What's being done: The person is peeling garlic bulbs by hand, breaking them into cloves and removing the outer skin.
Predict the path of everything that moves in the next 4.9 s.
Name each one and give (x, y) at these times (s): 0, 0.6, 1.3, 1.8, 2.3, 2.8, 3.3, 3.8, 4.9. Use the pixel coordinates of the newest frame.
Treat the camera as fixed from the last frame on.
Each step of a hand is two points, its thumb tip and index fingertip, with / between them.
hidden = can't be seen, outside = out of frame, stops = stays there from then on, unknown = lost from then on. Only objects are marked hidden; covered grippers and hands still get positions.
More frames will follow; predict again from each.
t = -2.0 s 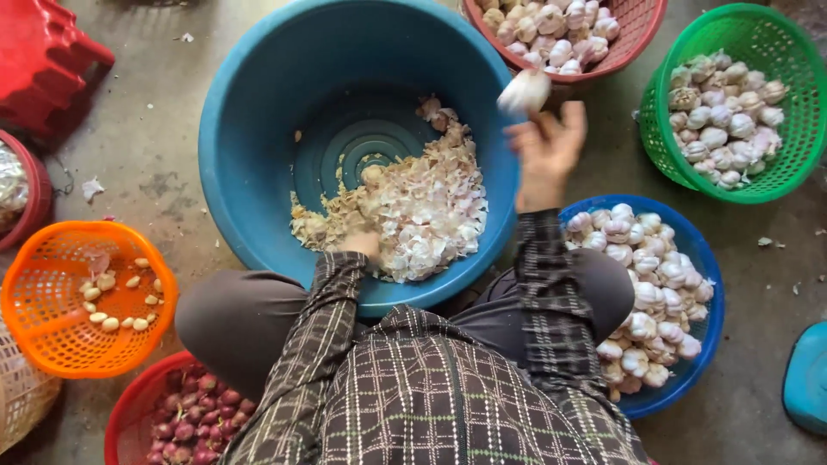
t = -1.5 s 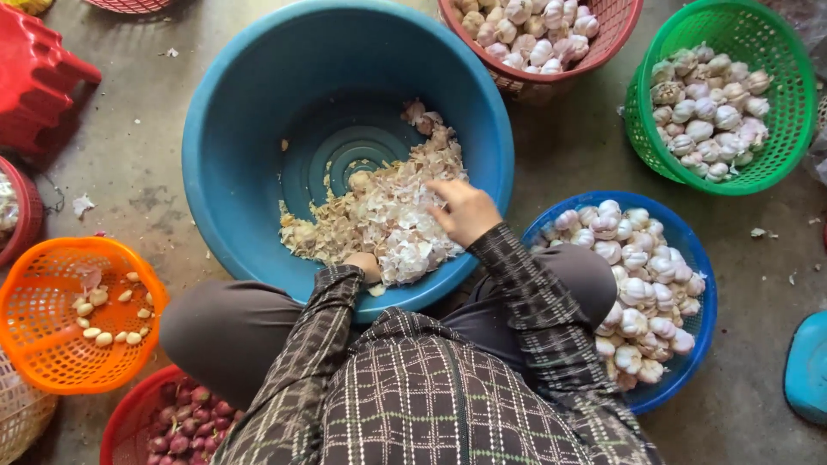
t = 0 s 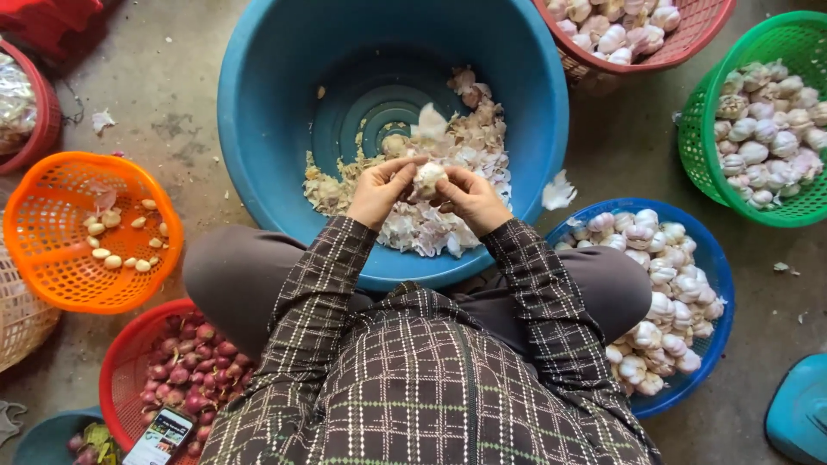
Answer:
white garlic bulb: hidden hidden hidden hidden (408, 203) (413, 203) (403, 200) (421, 215) (419, 195)
left hand: (414, 166)/(421, 156) (430, 186)/(428, 156) (413, 235)/(418, 214) (386, 240)/(383, 223) (394, 185)/(390, 192) (378, 224)/(358, 206) (401, 218)/(389, 177) (413, 216)/(408, 181) (410, 208)/(408, 174)
right hand: (438, 179)/(433, 173) (440, 185)/(438, 156) (673, 173)/(666, 153) (466, 202)/(462, 191) (404, 223)/(411, 189) (405, 219)/(418, 177) (421, 209)/(421, 184) (432, 190)/(418, 194) (441, 179)/(423, 180)

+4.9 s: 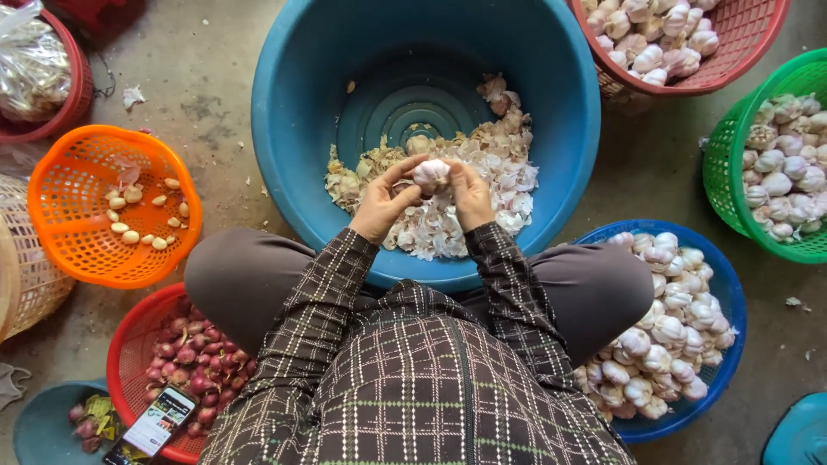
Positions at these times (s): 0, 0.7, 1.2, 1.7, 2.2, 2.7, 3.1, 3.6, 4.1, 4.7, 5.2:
white garlic bulb: (432, 176) (421, 196) (399, 184) (410, 239) (756, 368) hidden hidden hidden hidden hidden hidden
left hand: (422, 187)/(423, 153) (413, 173)/(432, 173) (384, 155)/(405, 161) (422, 213)/(417, 199) (394, 231)/(397, 207) (427, 185)/(421, 183) (411, 162)/(413, 165) (411, 187)/(407, 170) (415, 198)/(414, 186) (405, 182)/(405, 171) (429, 208)/(411, 176)
right hand: (454, 162)/(437, 162) (436, 184)/(427, 210) (406, 217)/(437, 161) (426, 207)/(400, 228) (730, 356)/(766, 351) (646, 273)/(678, 260) (429, 175)/(428, 167) (420, 182)/(419, 172) (429, 175)/(427, 184) (443, 167)/(433, 184) (433, 174)/(428, 183)

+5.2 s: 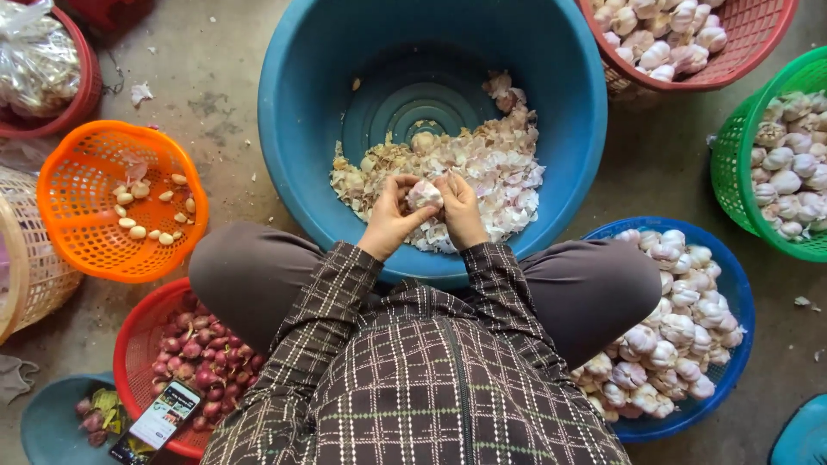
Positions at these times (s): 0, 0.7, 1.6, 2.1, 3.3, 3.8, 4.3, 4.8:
white garlic bulb: (424, 196) (427, 196) (426, 197) (417, 185) (768, 407) hidden hidden hidden
left hand: (435, 210)/(417, 177) (424, 204)/(417, 171) (420, 193)/(423, 174) (409, 186)/(408, 161) (415, 241)/(418, 226) (420, 238)/(410, 236) (422, 182)/(423, 187) (420, 222)/(415, 176)
right hand: (439, 176)/(434, 185) (445, 173)/(435, 183) (433, 174)/(430, 187) (434, 187)/(431, 177) (739, 397)/(794, 410) (725, 342)/(760, 329) (432, 198)/(426, 199) (435, 188)/(425, 178)

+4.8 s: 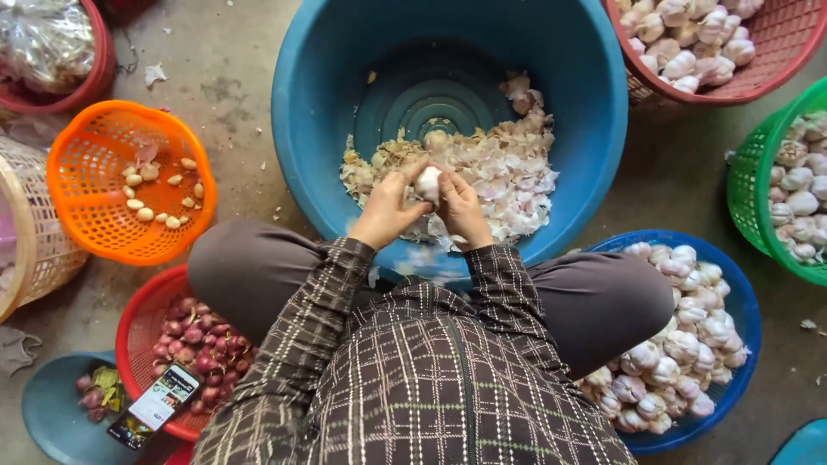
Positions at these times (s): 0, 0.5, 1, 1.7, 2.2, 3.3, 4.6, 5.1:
white garlic bulb: (429, 183) (423, 169) (432, 182) (430, 168) (432, 183) (439, 169) (667, 59) hidden
left hand: (429, 206)/(426, 159) (422, 184)/(421, 145) (436, 191)/(436, 164) (431, 179)/(417, 147) (426, 174)/(427, 162) (426, 170)/(432, 144) (448, 239)/(447, 232) (444, 239)/(435, 240)
right hand: (445, 173)/(434, 163) (444, 175)/(438, 156) (445, 165)/(440, 177) (459, 163)/(449, 171) (445, 170)/(437, 171) (459, 163)/(455, 170) (630, 140)/(706, 109) (482, 195)/(481, 168)

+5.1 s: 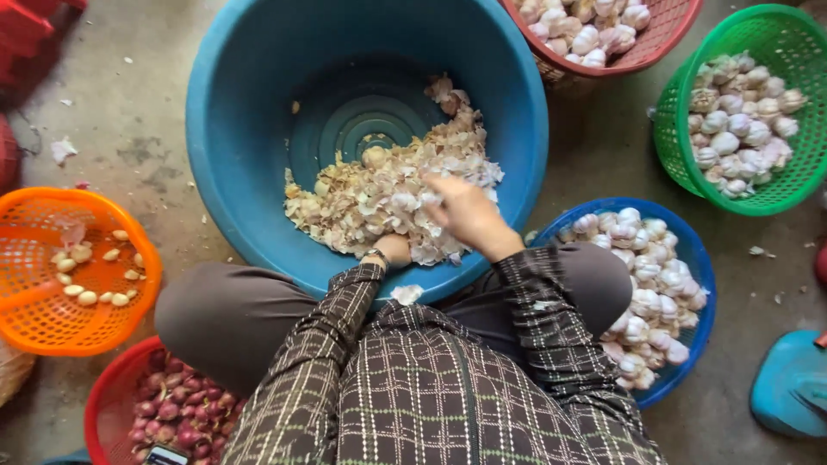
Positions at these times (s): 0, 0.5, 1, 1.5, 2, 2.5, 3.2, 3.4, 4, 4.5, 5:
white garlic bulb: hidden (387, 201) (394, 179) (395, 183) (400, 175) (397, 179) (394, 180) (399, 175) (407, 179) (455, 186) hidden
left hand: (413, 250)/(405, 252) (378, 194)/(382, 187) (384, 191)/(385, 181) (386, 178)/(393, 157) (385, 173)/(385, 157) (389, 178)/(391, 162) (385, 179)/(386, 158) (382, 179)/(384, 154) (397, 180)/(398, 164) (409, 197)/(421, 189) (398, 224)/(402, 216)
right hand: (430, 208)/(424, 181) (387, 228)/(384, 187) (397, 182)/(389, 170) (406, 167)/(401, 180) (418, 161)/(407, 168) (412, 164)/(399, 169) (404, 170)/(396, 174) (417, 162)/(408, 168) (404, 201)/(402, 153) (456, 175)/(444, 158) (818, 157)/(789, 126)

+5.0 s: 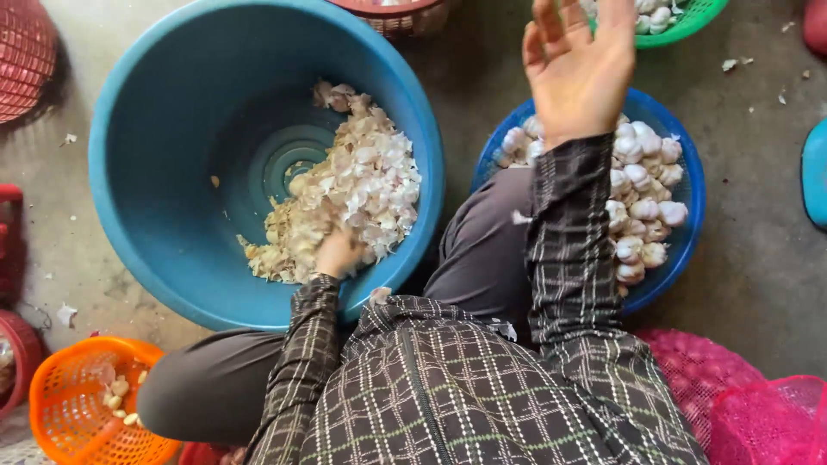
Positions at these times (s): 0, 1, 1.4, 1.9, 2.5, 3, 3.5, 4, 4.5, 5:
pale garlic bulb: (300, 186) (319, 209) (325, 216) (328, 211) (320, 221) (325, 219) (303, 219) (300, 218) (295, 217) outside
left hand: (353, 247)/(355, 238) (336, 210)/(324, 196) (344, 226)/(336, 218) (316, 227)/(305, 207) (319, 229)/(307, 204) (313, 229)/(301, 200) (290, 224)/(283, 210) (274, 224)/(279, 205) (272, 213)/(287, 207) (257, 227)/(247, 216)
right hand: (605, 5)/outside (342, 186)/(337, 164) (330, 234)/(316, 207) (332, 192)/(332, 214) (320, 205)/(314, 209) (320, 189)/(318, 202) (299, 224)/(308, 216) (315, 210)/(318, 206) (288, 238)/(278, 211) (393, 4)/(379, 4)

